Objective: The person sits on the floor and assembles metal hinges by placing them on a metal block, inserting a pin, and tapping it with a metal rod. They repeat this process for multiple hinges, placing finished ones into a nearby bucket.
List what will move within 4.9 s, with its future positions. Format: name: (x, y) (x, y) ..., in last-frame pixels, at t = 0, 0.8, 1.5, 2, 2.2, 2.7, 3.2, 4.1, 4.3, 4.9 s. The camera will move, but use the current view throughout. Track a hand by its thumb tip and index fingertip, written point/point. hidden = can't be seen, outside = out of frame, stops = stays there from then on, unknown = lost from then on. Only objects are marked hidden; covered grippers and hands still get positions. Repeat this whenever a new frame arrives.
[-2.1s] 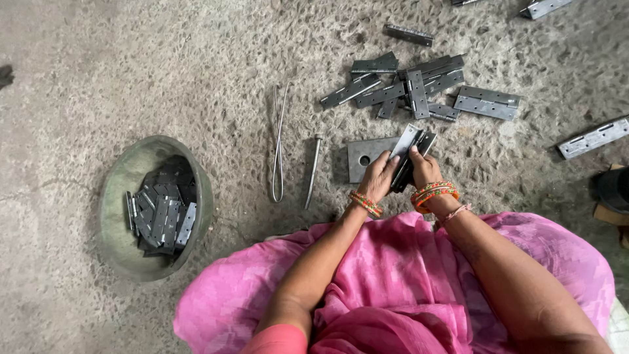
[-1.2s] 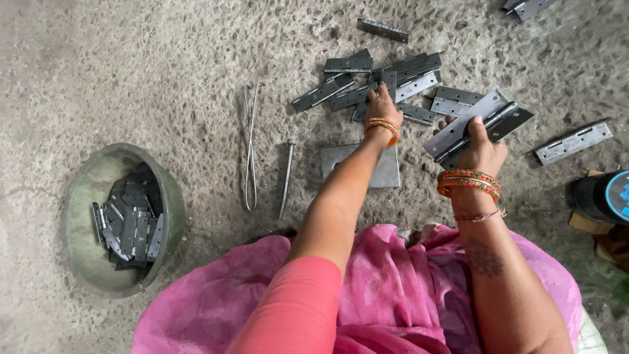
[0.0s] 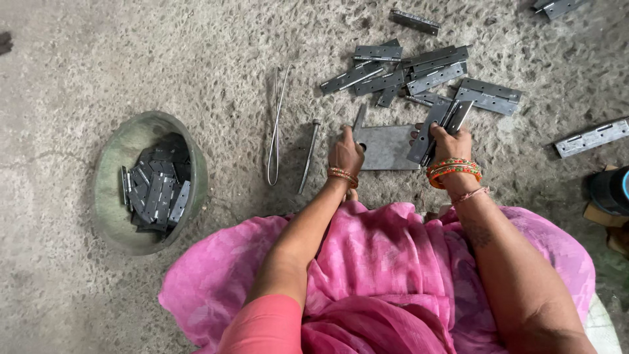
stack of metal hinges: (439, 130) (421, 136) (414, 136) (414, 134) (414, 134) (420, 142) (427, 132) (424, 129) (424, 129) (412, 139)
metal hinge: (359, 120) (401, 135) (393, 132) (397, 133) (397, 133) (373, 149) (344, 108) (405, 122) (402, 123) (388, 133)
left hand: (354, 140)/(347, 123) (386, 151)/(388, 142) (379, 150)/(379, 143) (378, 151)/(378, 147) (378, 151)/(378, 147) (373, 149)/(377, 150) (346, 125)/(338, 119) (388, 139)/(390, 134) (386, 140)/(384, 139) (375, 137)/(376, 137)
right hand: (434, 125)/(435, 121) (397, 136)/(404, 139) (396, 134)/(402, 135) (395, 135)/(399, 133) (394, 134)/(398, 132) (410, 142)/(414, 141) (418, 132)/(420, 128) (400, 130)/(409, 129) (400, 134)/(407, 128) (401, 141)/(406, 139)

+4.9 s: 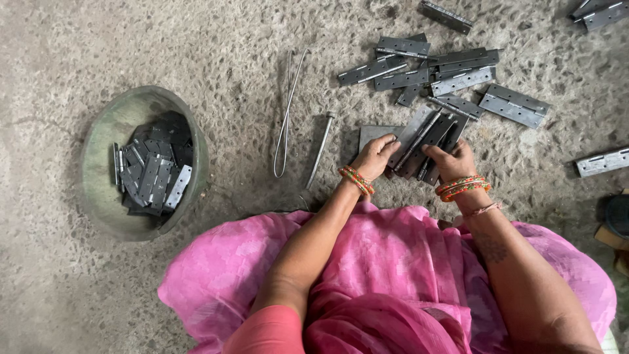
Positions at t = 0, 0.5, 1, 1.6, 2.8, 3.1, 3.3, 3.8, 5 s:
stack of metal hinges: (438, 146) (439, 147) (499, 128) (513, 124) (449, 161) (450, 160) (453, 162) (444, 159) (453, 158)
metal hinge: (401, 80) (401, 80) (401, 80) (409, 78) (386, 134) (374, 91) (374, 111) (425, 146) (434, 149)
left hand: (400, 140)/(399, 139) (401, 138)/(395, 138) (404, 123)/(402, 114) (400, 90)/(399, 65) (383, 148)/(381, 140) (376, 121)/(365, 111) (373, 131)/(365, 117) (408, 166)/(403, 153) (410, 155)/(407, 153)
right hand: (426, 147)/(431, 145) (441, 129)/(434, 137) (494, 116)/(489, 117) (507, 112)/(511, 104) (438, 155)/(435, 154) (439, 153)/(436, 151) (444, 155)/(444, 152) (431, 143)/(434, 146) (433, 154)/(441, 147)

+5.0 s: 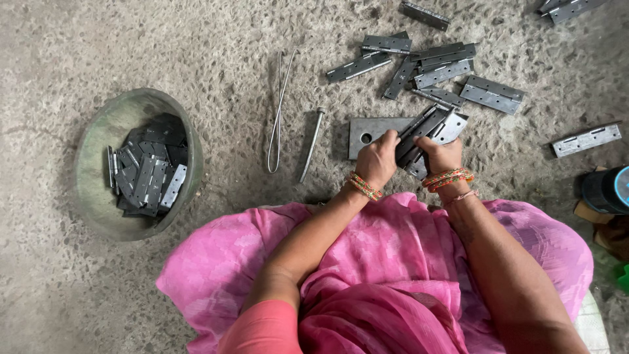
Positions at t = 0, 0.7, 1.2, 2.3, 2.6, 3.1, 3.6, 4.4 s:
stack of metal hinges: (437, 141) (428, 134) (428, 125) (406, 132) stops
metal hinge: (419, 132) (407, 123) hidden hidden hidden hidden hidden hidden
metal rod with a head: (312, 146) (312, 146) (312, 146) (329, 102) (391, 86) (401, 101) (392, 126) (420, 102)
left hand: (397, 138)/(394, 137) (394, 126)/(391, 126) (365, 140)/(361, 135) (324, 116)/(322, 125) (364, 122)/(359, 108) (372, 134)/(369, 127) (377, 147)/(370, 144) (387, 142)/(385, 126)
right hand: (419, 137)/(426, 131) (431, 119)/(424, 117) (420, 118)/(428, 106) (391, 142)/(394, 128) stops

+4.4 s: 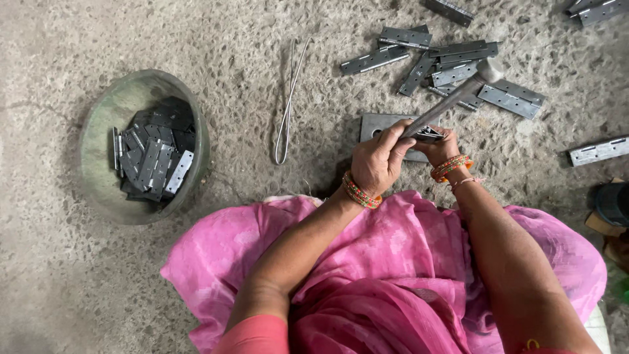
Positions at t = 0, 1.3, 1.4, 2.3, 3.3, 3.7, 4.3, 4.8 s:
stack of metal hinges: (425, 135) (422, 134) (420, 136) (425, 140) (349, 103) (177, 157) stops
metal rod with a head: (444, 103) (423, 131) (417, 128) (326, 131) stops
left hand: (407, 143)/(405, 126) (403, 151)/(396, 146) (397, 147)/(392, 141) (386, 150)/(374, 133) (345, 108)/(347, 119) (198, 111)/(207, 112) (316, 105)/(319, 105) (421, 97)/(416, 75)
right hand: (408, 139)/(410, 127) (406, 142)/(407, 130) (405, 143)/(406, 130) (427, 132)/(432, 132) (422, 133)/(410, 141) (424, 138)/(417, 140) (501, 114)/(495, 112) (549, 106)/(543, 104)

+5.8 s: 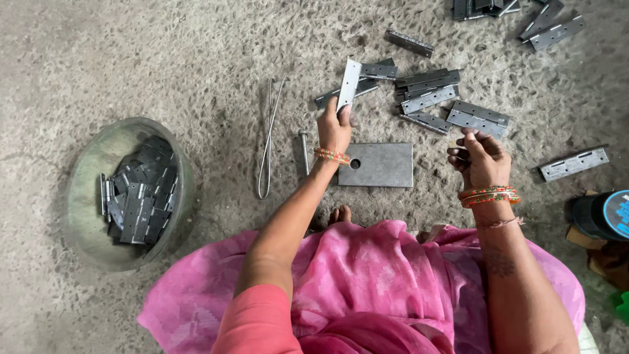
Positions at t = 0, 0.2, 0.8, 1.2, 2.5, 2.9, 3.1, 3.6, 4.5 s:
metal hinge: (348, 87) (355, 124) (420, 156) (419, 149) (385, 159) (384, 154) (385, 162) stops
metal hinge: (330, 98) (330, 98) (330, 98) (330, 98) (345, 93) (341, 102) (333, 116) (342, 115) (402, 149)
left hand: (349, 103)/(341, 94) (355, 141)/(348, 131) (414, 175)/(403, 163) (398, 158)/(393, 156) (326, 92)/(325, 80) (329, 114)/(329, 106) (339, 119)/(330, 116) (341, 132)/(332, 121) (395, 174)/(395, 163)
right hand: (471, 135)/(467, 133) (448, 143)/(445, 139) (422, 146)/(420, 152) (423, 149)/(421, 146) (403, 161)/(402, 157) (400, 159)/(397, 153) (400, 158)/(399, 154) (407, 156)/(405, 150) (406, 149)/(405, 140)

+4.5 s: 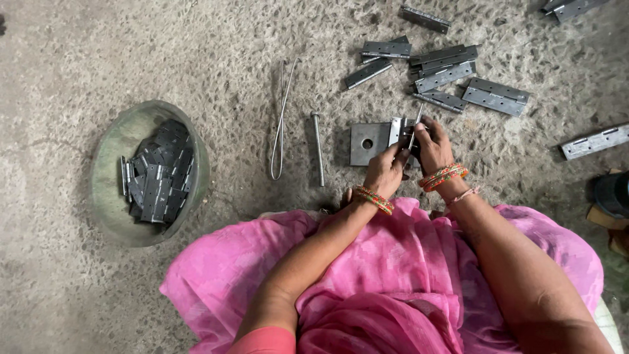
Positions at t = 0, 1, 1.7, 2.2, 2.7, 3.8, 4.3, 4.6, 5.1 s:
metal hinge: (416, 128) (422, 134) (412, 135) (366, 135) (390, 137) (380, 139) (389, 142) stops
metal hinge: (440, 100) (440, 100) (440, 100) (440, 100) (440, 100) (438, 110) (413, 146) (377, 124) (362, 134)
left hand: (407, 150)/(408, 138) (407, 157)/(406, 144) (402, 144)/(409, 140) (374, 143)/(367, 144) (400, 164)/(393, 153) (390, 148)/(383, 132) (385, 151)/(394, 136) (380, 136)/(372, 130) (361, 145)/(353, 138)
right hand: (419, 126)/(419, 117) (429, 125)/(421, 129) (430, 121)/(421, 117) (447, 109)/(450, 104) (452, 105)/(458, 90) (455, 103)/(456, 100) (440, 130)/(425, 136) (446, 127)/(436, 127) (412, 140)/(414, 136)

